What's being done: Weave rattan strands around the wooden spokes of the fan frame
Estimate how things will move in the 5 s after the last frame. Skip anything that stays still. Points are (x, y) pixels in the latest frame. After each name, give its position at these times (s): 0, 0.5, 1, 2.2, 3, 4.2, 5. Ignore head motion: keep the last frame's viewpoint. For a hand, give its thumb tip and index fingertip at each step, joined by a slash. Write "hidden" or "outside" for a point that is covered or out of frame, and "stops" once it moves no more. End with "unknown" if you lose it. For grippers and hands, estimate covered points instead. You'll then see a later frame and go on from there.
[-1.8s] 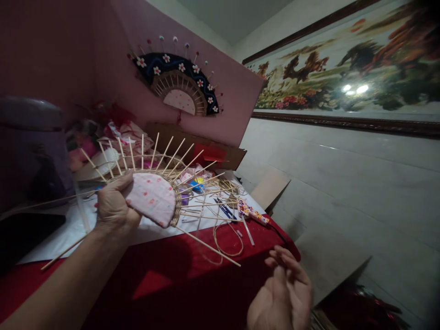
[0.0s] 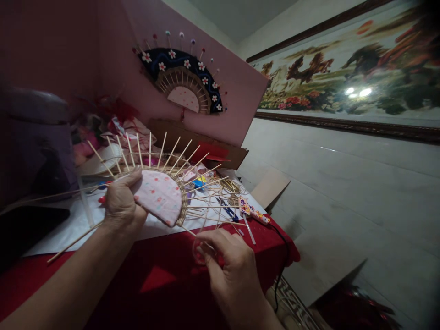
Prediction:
fan frame with wooden spokes and pink fabric center: (159, 192) (159, 191) (159, 191) (156, 189) (153, 165) stops
long rattan weaving strand: (203, 233) (203, 233) (204, 232) (205, 225) (208, 210) (205, 213) (201, 214)
left hand: (145, 170)/(140, 168) (144, 170)/(141, 169) (145, 170)/(142, 167) (138, 169)/(136, 166) (177, 182)/(180, 178) (185, 182)/(185, 180) (185, 182)/(186, 179)
right hand: (205, 246)/(196, 242) (205, 245)/(197, 246) (204, 245)/(199, 246) (196, 261)/(207, 223) (222, 206)/(208, 219) (207, 216)/(201, 223) (203, 220)/(196, 220)

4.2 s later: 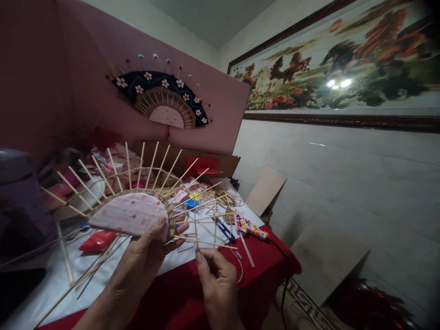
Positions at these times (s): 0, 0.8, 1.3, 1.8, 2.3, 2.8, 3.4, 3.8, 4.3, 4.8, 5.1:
long rattan weaving strand: (197, 247) (193, 249) (191, 251) (193, 250) (195, 239) (195, 237) stops
left hand: (170, 222)/(169, 220) (170, 222)/(171, 219) (169, 222)/(170, 221) (172, 221)/(174, 218) (172, 222)/(175, 219) (172, 221)/(178, 216) (172, 221)/(177, 218) (171, 221)/(178, 218) (173, 221)/(184, 218) (170, 219)/(183, 224) (170, 218)/(180, 228)
right hand: (198, 256)/(193, 263) (194, 260)/(187, 260) (192, 262)/(184, 261) (196, 261)/(190, 262) (200, 242)/(195, 250) (203, 239)/(198, 248) (204, 234)/(199, 240) (201, 235)/(199, 244) stops

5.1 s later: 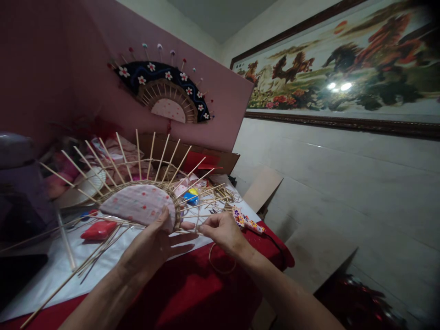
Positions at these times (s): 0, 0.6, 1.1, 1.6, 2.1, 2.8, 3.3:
long rattan weaving strand: (198, 228) (197, 227) (198, 227) (198, 227) (204, 225) (199, 219) (214, 231)
left hand: (173, 209)/(182, 218) (169, 208)/(180, 221) (171, 210)/(178, 222) (170, 210)/(177, 222) (171, 211)/(178, 219) (168, 210)/(175, 219) (163, 206)/(168, 220)
right hand: (200, 227)/(201, 233) (199, 224)/(202, 233) (199, 224)/(203, 235) (200, 226)/(204, 235) (204, 224)/(209, 231) (199, 216)/(199, 223) (235, 190)/(224, 197)

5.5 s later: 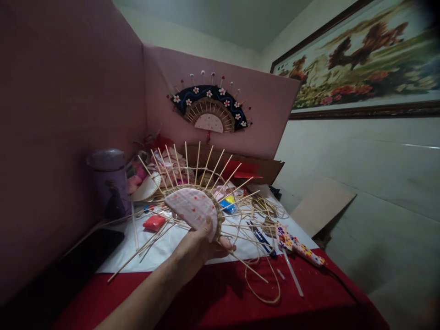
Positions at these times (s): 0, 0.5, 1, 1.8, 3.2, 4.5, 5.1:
fan frame with wooden spokes and pink fabric center: (192, 203) (188, 200) (190, 198) (193, 199) (184, 196) stops
long rattan weaving strand: (246, 266) (246, 266) (246, 218) (248, 224) (260, 240) (248, 255) (248, 255)
floral patterned glue gun: (298, 246) (298, 246) (298, 246) (298, 246) (298, 246) (295, 242) (292, 234)
left hand: (210, 216)/(225, 225) (207, 215)/(222, 227) (210, 215)/(226, 220) (212, 219)/(228, 221) (208, 212)/(215, 218) (206, 213)/(218, 211) (209, 212)/(219, 214)

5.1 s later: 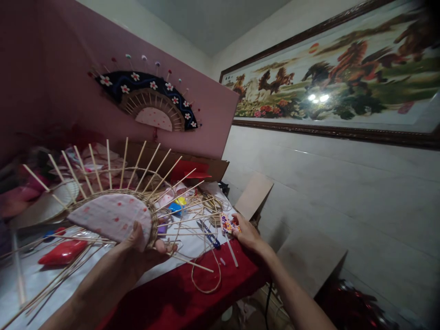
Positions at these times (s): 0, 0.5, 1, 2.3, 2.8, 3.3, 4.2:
fan frame with wooden spokes and pink fabric center: (114, 209) (115, 209) (113, 211) hidden (103, 209) stops
right hand: (234, 230)/(231, 216) (228, 212)/(227, 204) (203, 197)/(205, 195) unknown

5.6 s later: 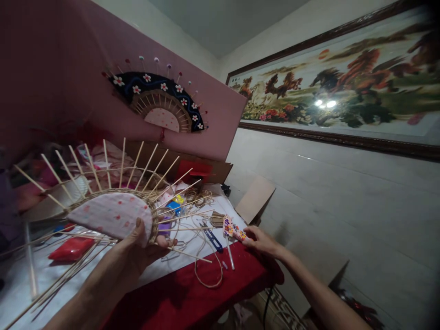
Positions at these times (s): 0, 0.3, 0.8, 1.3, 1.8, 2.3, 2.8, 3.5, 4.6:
fan frame with wooden spokes and pink fabric center: (114, 209) (113, 209) (114, 209) (115, 209) (118, 211) (127, 211) (131, 212) (139, 212) (157, 202)
long rattan weaving strand: (198, 254) (198, 254) (198, 254) (198, 254) (195, 253) (172, 243) (174, 241) (177, 230) (174, 223)
left hand: (151, 224)/(160, 228) (150, 225)/(159, 228) (154, 225)/(160, 230) (147, 224)/(152, 231) (144, 224)/(149, 230) (144, 224)/(159, 232) (144, 225)/(163, 229) (147, 228)/(155, 235) (159, 218)/(152, 181)
right hand: (243, 240)/(242, 232) (237, 235)/(238, 235) (240, 231)/(239, 230) (234, 234)/(233, 230) (197, 248)/(189, 246) (166, 251)/(161, 250) (170, 246)/(169, 249) (168, 232)/(167, 226) (162, 180)/(160, 191)

